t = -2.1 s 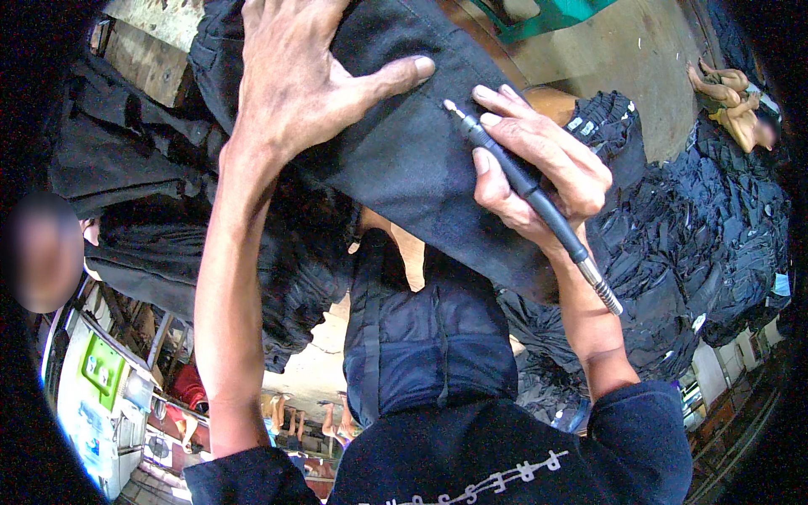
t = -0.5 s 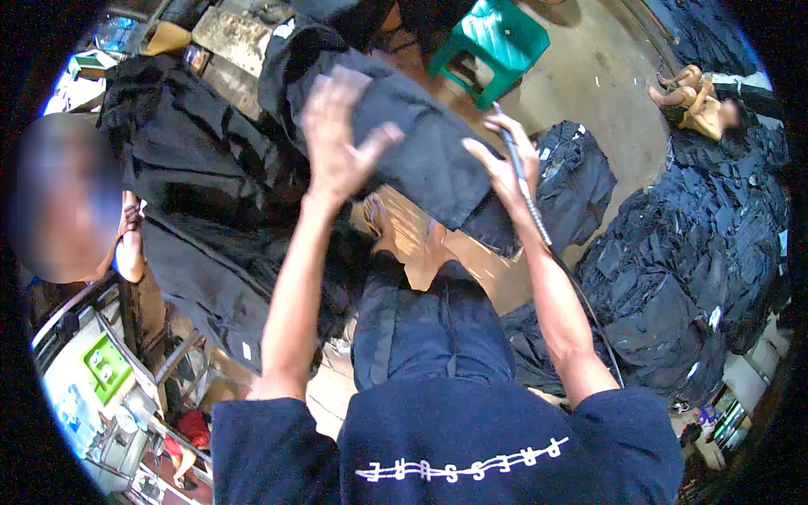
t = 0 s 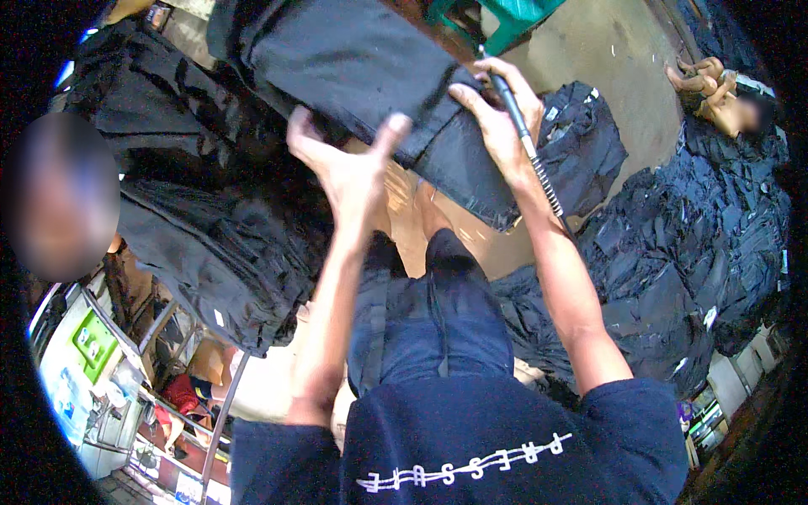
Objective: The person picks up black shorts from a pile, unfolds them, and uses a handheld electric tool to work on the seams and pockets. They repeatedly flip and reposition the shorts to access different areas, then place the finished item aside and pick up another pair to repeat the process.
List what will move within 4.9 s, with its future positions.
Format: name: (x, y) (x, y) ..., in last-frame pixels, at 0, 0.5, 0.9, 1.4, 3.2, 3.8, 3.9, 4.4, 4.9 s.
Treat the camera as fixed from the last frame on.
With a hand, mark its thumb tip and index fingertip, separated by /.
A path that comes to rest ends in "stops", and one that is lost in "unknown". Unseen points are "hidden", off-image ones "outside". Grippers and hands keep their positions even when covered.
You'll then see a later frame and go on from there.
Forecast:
black pen-shaped rotary tool: (518, 124) (496, 179) (471, 205) (468, 204) (469, 212) (478, 194) (479, 193) (488, 186) (487, 191)
black denim shorts: (347, 69) (364, 90) (386, 107) (384, 111) (389, 118) (391, 108) stops
left hand: (397, 108)/(307, 94) (407, 164)/(383, 152) (407, 168)/(384, 157) (408, 167)/(381, 156) (406, 180)/(387, 176) (403, 173)/(388, 165) (403, 172)/(388, 166) (400, 174)/(385, 156) (398, 171)/(385, 156)
right hand: (453, 89)/(478, 64) (461, 138)/(462, 118) (443, 181)/(440, 164) (436, 184)/(436, 164) (443, 189)/(440, 171) (458, 171)/(454, 151) (460, 168)/(457, 149) (466, 165)/(462, 146) (463, 168)/(457, 151)

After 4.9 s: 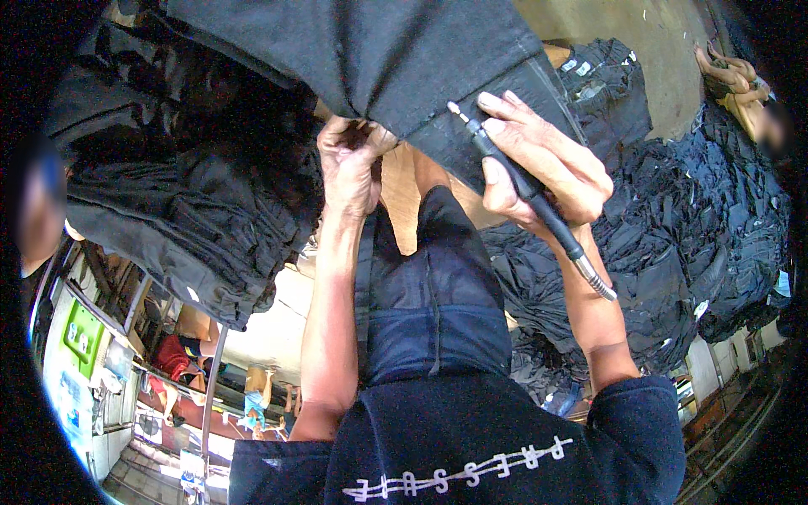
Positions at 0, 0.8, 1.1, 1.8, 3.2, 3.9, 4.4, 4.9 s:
black pen-shaped rotary tool: (530, 192) (548, 181) (555, 178) (547, 182) (547, 181) (638, 171) (635, 203) (609, 227)
black denim shorts: (385, 44) (383, 41) (382, 39) (379, 41) (382, 44) outside (394, 6) (407, 27)
left hand: (391, 132)/(371, 110) (388, 134)/(369, 110) (390, 133)/(368, 109) (389, 132)/(373, 116) (390, 131)/(374, 111) (322, 138)/(304, 91) (241, 45)/(207, 38) (203, 14)/outside
right hand: (496, 147)/(493, 123) (499, 162)/(517, 113) (528, 124)/(535, 94) (519, 134)/(520, 106) (522, 131)/(522, 103) (643, 99)/(622, 73) (601, 150)/(619, 148) (589, 185)/(607, 179)

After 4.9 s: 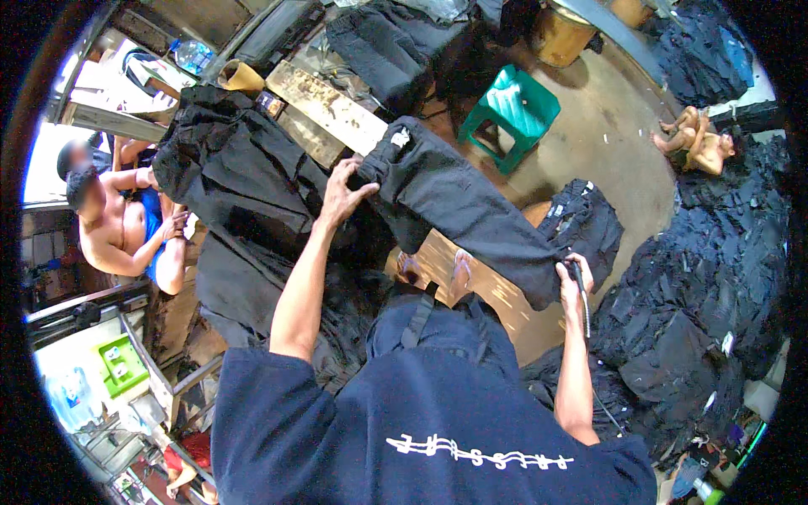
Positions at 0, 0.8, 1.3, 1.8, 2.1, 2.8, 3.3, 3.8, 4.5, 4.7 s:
black pen-shaped rotary tool: (581, 288) (585, 223) (522, 244) (514, 241) (449, 221) (444, 224) (444, 221) (448, 220) (452, 215) (453, 214)
black denim shorts: (461, 208) (483, 214) (462, 217) (446, 199) (448, 180) (451, 187) stops
left hand: (373, 184)/(361, 165) (439, 153)/(427, 150) (445, 204)/(411, 187) (427, 213)/(402, 181) (419, 212)/(393, 181) (412, 211)/(383, 184) (414, 212)/(380, 185) stops
right hand: (561, 269)/(570, 262) (568, 207)/(574, 195) (499, 230)/(504, 216) (499, 222)/(502, 210) (432, 209)/(427, 198) (427, 214)/(422, 205) (429, 211)/(424, 201) (431, 209)/(428, 200) (436, 204)/(433, 195) (437, 202)/(435, 193)

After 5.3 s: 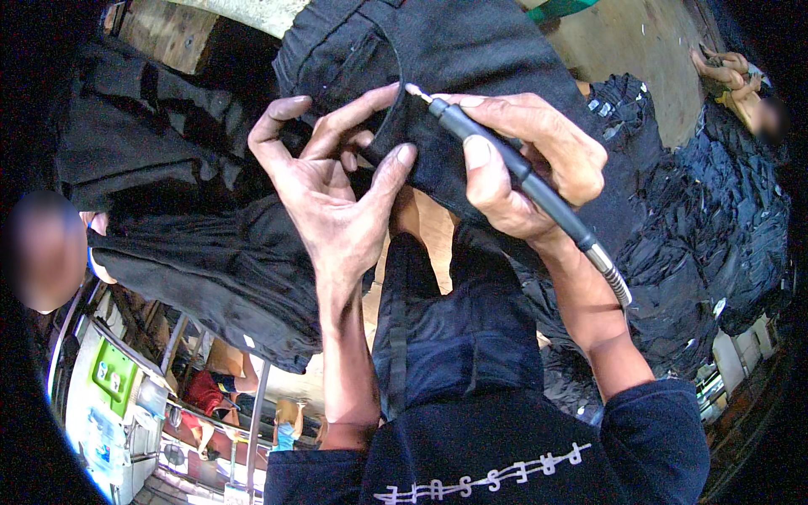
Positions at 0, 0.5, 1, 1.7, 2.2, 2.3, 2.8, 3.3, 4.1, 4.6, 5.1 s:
black pen-shaped rotary tool: (528, 179) (530, 169) (528, 160) (527, 169) (607, 257) (595, 243) (407, 116) (584, 239) (619, 234) (645, 168) (601, 270)
black denim shorts: (480, 66) (480, 59) (478, 55) (477, 64) (523, 118) (511, 104) (417, 28) (402, 46) (455, 115) (482, 130) (493, 149)
left hand: (416, 145)/(306, 99) (416, 148)/(312, 97) (419, 151)/(319, 91) (416, 150)/(315, 92) (433, 88)/outside (433, 84)/(346, 15) unknown
right hand: (481, 129)/(474, 104) (478, 123)/(481, 88) (473, 113)/(483, 77) (474, 120)/(476, 90) (575, 215)/(603, 200) (561, 216)/(599, 202) (359, 110)/(383, 54) (538, 212)/(563, 189) (599, 187)/(600, 170) (584, 127)/(606, 104) (578, 233)/(584, 218)

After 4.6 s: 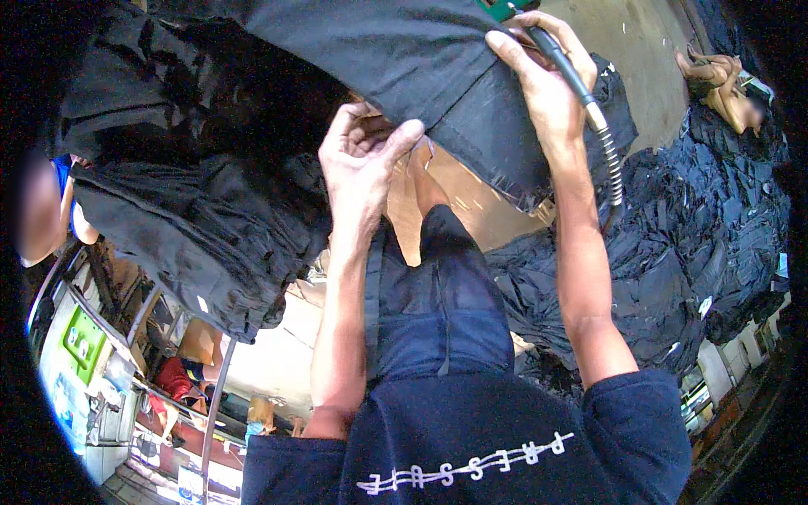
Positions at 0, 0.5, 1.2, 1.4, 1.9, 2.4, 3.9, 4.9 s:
black pen-shaped rotary tool: (571, 76) (523, 168) (499, 199) (499, 187) (504, 180) (513, 176) (524, 166) (524, 164)
black denim shorts: (385, 44) (396, 58) (399, 73) (399, 68) (401, 68) (398, 69) (394, 63) (390, 62)
left hand: (423, 121)/(389, 103) (424, 129)/(381, 100) (410, 145)/(377, 119) (414, 137)/(381, 111) (412, 138)/(378, 108) (413, 139)/(377, 109) (410, 134)/(377, 108) (407, 126)/(379, 110)
right hand: (493, 40)/(515, 18) (488, 127)/(487, 105) (467, 168)/(458, 152) (468, 157)/(460, 141) (475, 147)/(468, 131) (484, 139)/(480, 118) (495, 129)/(495, 108) (495, 130)/(492, 106)

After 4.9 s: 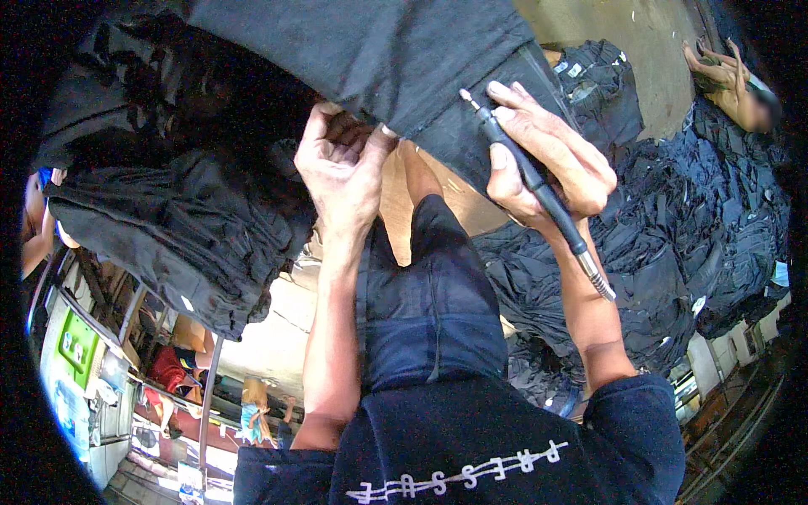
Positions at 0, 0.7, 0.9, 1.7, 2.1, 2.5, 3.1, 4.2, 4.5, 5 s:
black pen-shaped rotary tool: (537, 184) (551, 174) (553, 172) (548, 176) (551, 172) (547, 173) (537, 186) (540, 186) (549, 172) (535, 188)
left hand: (392, 123)/(359, 104) (390, 127)/(357, 108) (389, 127)/(357, 109) (389, 126)/(355, 110) (380, 119)/(356, 109) (376, 117)/(357, 101) (381, 114)/(358, 93) (380, 119)/(359, 91) stops
right hand: (502, 136)/(502, 108) (519, 119)/(524, 93) (524, 117)/(529, 90) (518, 124)/(522, 94) (523, 117)/(525, 93) (518, 125)/(522, 94) (501, 139)/(499, 112) (506, 137)/(507, 108) (518, 131)/(525, 98) (503, 142)/(500, 114)

